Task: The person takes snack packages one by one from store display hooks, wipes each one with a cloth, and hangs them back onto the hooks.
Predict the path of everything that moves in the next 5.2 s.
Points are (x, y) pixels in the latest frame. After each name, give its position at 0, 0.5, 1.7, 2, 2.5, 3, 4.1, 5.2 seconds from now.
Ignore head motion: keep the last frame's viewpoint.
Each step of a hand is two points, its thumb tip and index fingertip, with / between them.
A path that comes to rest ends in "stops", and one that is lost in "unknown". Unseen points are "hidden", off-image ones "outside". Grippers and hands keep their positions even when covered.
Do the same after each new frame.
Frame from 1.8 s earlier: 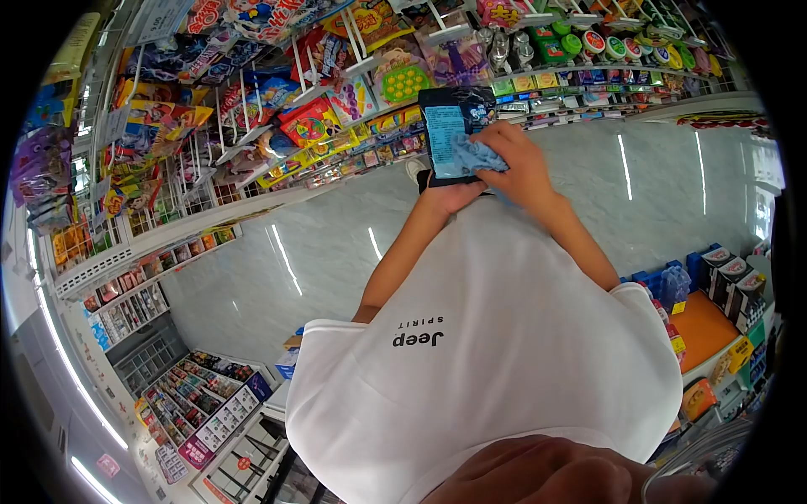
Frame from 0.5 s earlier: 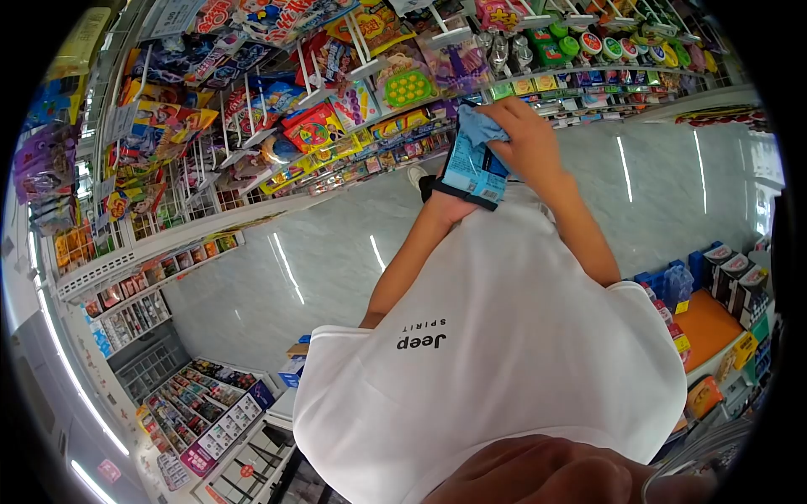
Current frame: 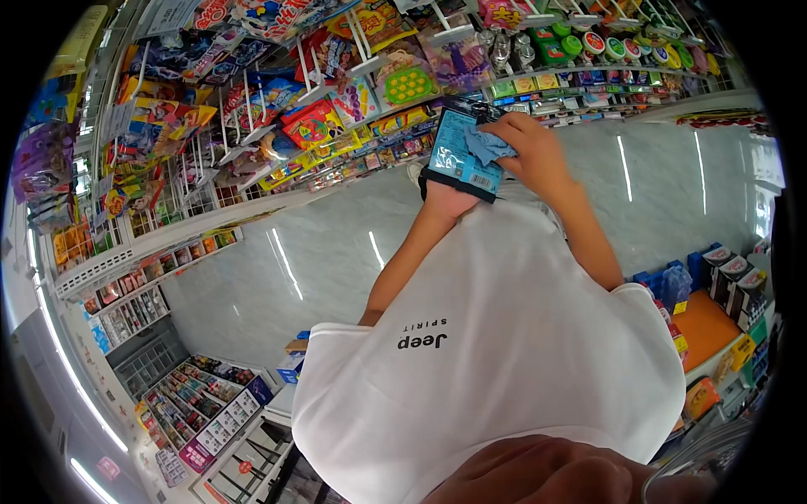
black and blue snack pouch: (468, 149) (467, 148) (475, 148) (485, 142) (474, 133) (451, 71) (443, 29) (440, 10)
light blue cloth: (488, 146) (483, 154) (496, 142) (515, 160) (521, 153) (547, 138) (549, 125) (557, 205)
left hand: (448, 137)/(474, 126) (450, 136)/(475, 126) (466, 137)/(485, 131) (480, 134)/(476, 120) (458, 119)/(460, 120) (443, 62)/(432, 55) (424, 20)/(428, 21) (466, 59)/(469, 61)
right hand: (500, 158)/(484, 131) (491, 163)/(480, 137) (493, 144)/(493, 122) (508, 133)/(500, 132) (517, 122)/(507, 128) (551, 109)/(534, 111) (549, 98)/(537, 102) (550, 192)/(555, 195)

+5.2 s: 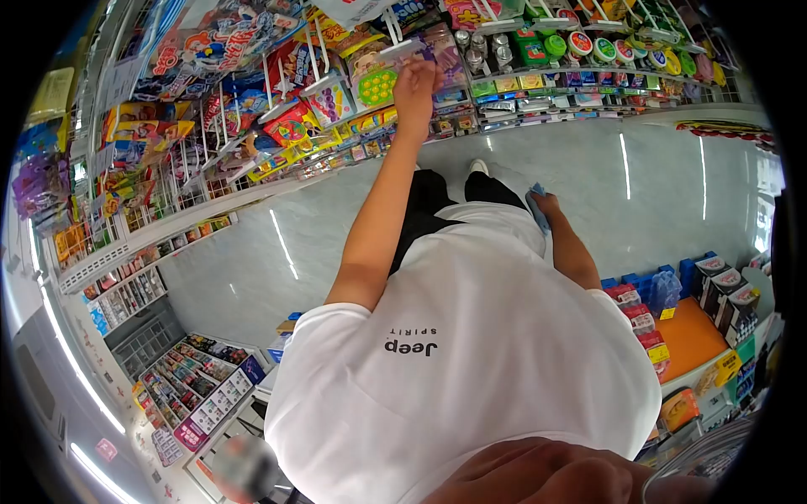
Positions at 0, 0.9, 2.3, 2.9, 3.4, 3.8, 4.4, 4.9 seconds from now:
light blue cloth: (538, 205) (552, 244) (596, 223) (593, 195) (591, 174) (594, 175) (590, 177) (587, 194)
pink candy packet: (464, 11) (464, 11) (464, 11) (464, 11) (464, 11) (473, 6) (474, 14) (499, 61)
left hand: (429, 66)/(434, 67) (433, 281)/(432, 284) (480, 210)/(478, 211) (468, 60)/(446, 48) (474, 13)/(467, 4) outside (477, 24)/(473, 12) (495, 61)/(492, 51)
right hand: (531, 192)/(537, 195) (547, 245)/(554, 247) (592, 223)/(595, 220) (589, 195)/(592, 194) (587, 177)/(592, 176) (590, 175)/(595, 173) (585, 176)/(590, 174) (581, 187)/(586, 185)

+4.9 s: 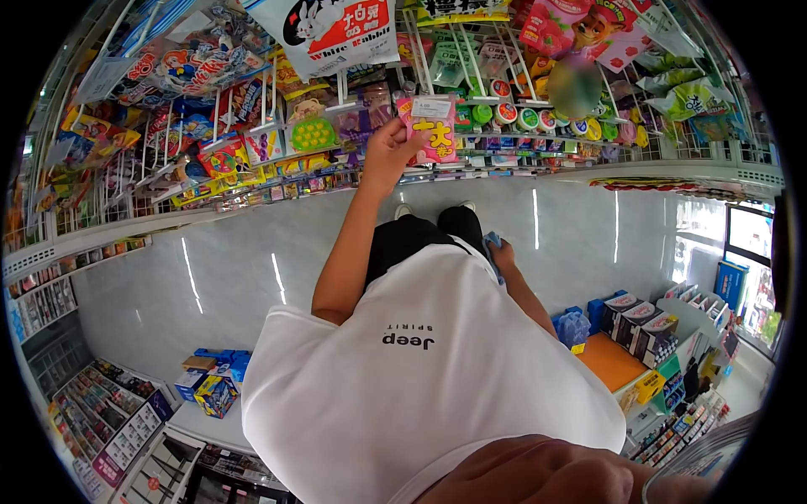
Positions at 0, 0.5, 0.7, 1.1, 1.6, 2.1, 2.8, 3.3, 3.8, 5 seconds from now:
light blue cloth: (493, 247) (505, 225) (512, 195) (482, 192) (472, 200) (466, 199) (482, 193) (485, 200) (458, 211) (475, 205)
pink candy packet: (429, 130) (431, 157) (452, 168) (463, 187) (466, 189) (458, 185) (445, 173) (448, 174) (453, 169) (462, 178)
left hand: (425, 130)/(424, 120) (428, 161)/(432, 150) (449, 179)/(450, 159) (464, 202)/(467, 173) (465, 206)/(470, 176) (456, 197)/(461, 171) (441, 175)/(445, 157) (430, 167)/(447, 158) (430, 166)/(445, 157) (444, 184)/(459, 177)
right hand: (487, 241)/(493, 239) (508, 211)/(511, 207) (514, 183)/(518, 175) (476, 200)/(486, 180) (470, 209)/(479, 190) (464, 208)/(466, 185) (479, 203)/(487, 182) (480, 204)/(488, 185) (458, 218)/(460, 195) (477, 202)/(481, 184)

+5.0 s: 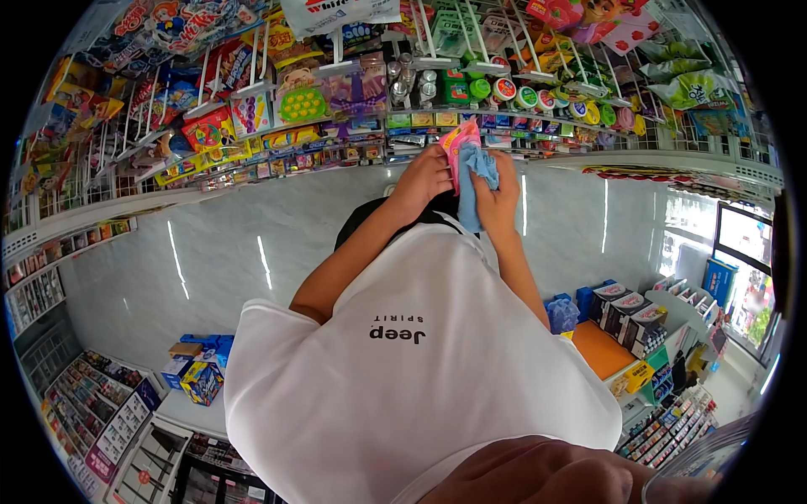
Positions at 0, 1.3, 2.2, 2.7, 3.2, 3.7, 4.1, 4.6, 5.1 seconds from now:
light blue cloth: (474, 176) (486, 172) (478, 164) (455, 177) (447, 198) (471, 168) (491, 163) (460, 174) (474, 182)
pink candy packet: (460, 149) (462, 162) (464, 161) (455, 154) (445, 143) (463, 172) (458, 174) (461, 191) (453, 161)
left hand: (442, 154)/(457, 147) (462, 169)/(465, 157) (460, 172)/(465, 154) (436, 147)/(454, 148) (435, 144)/(444, 138) (460, 179)/(463, 154) (458, 179)/(463, 156) (463, 189)/(468, 167) (444, 156)/(453, 149)
right hand: (476, 173)/(481, 155) (483, 180)/(489, 158) (476, 174)/(481, 148) (458, 189)/(456, 163) (452, 204)/(449, 182) (471, 178)/(472, 151) (492, 172)/(491, 147) (469, 182)/(463, 157) (474, 184)/(478, 166)

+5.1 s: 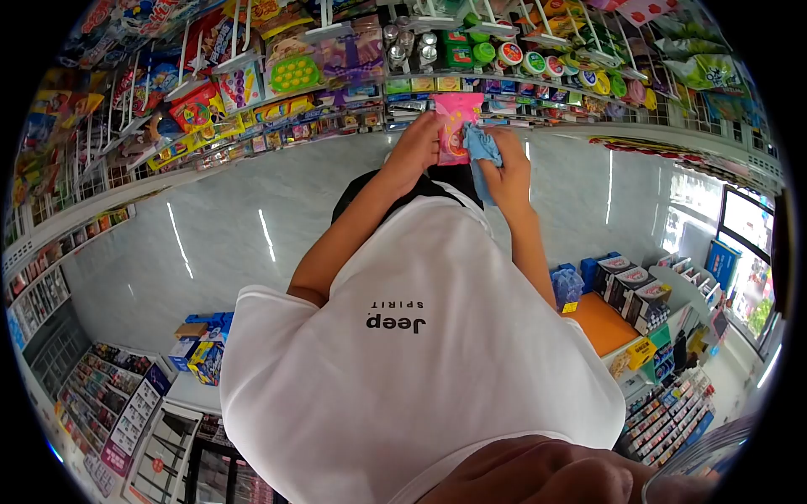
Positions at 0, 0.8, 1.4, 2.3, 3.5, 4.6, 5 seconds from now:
light blue cloth: (480, 150) (488, 155) (494, 156) stops
pink candy packet: (456, 127) (445, 128) (435, 114) (413, 44) (428, 36) outside outside
left hand: (447, 122)/(456, 115) (457, 131)/(444, 117) (438, 113)/(438, 107) (413, 45)/(410, 37) (427, 43)/(421, 13) (404, 23)/outside (463, 39)/(437, 8)
right hand: (481, 152)/(485, 133) (488, 142)/(485, 132) (493, 143)/(492, 132) stops

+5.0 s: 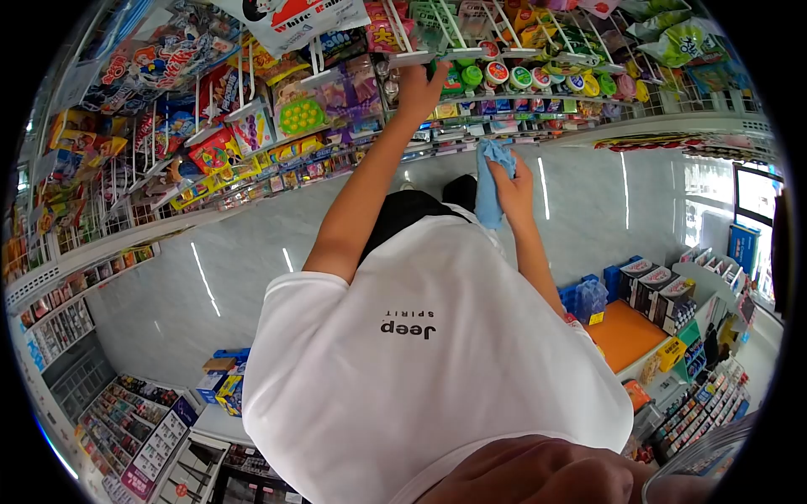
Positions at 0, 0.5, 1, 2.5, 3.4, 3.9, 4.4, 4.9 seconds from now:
light blue cloth: (493, 174) (502, 186) (499, 182) (516, 162) (496, 158) (489, 157) (478, 152) (465, 159)
light green blister pack: (431, 25) (427, 24) (435, 26) (458, 139) (470, 142) (460, 138) (465, 133) (471, 125)
left hand: (446, 66)/(418, 40) (445, 45)/(417, 30) (439, 45)/(426, 50) (453, 151)/(451, 137) (467, 154)/(468, 138) (457, 147)/(459, 134) (454, 144)/(461, 131) (443, 128)/(463, 123)
right hand: (490, 162)/(489, 157) (501, 171)/(500, 170) (497, 167)/(497, 166) (519, 147)/(521, 137) (491, 155)/(499, 134) (484, 150)/(491, 129) (477, 158)/(483, 134) (464, 167)/(468, 143)

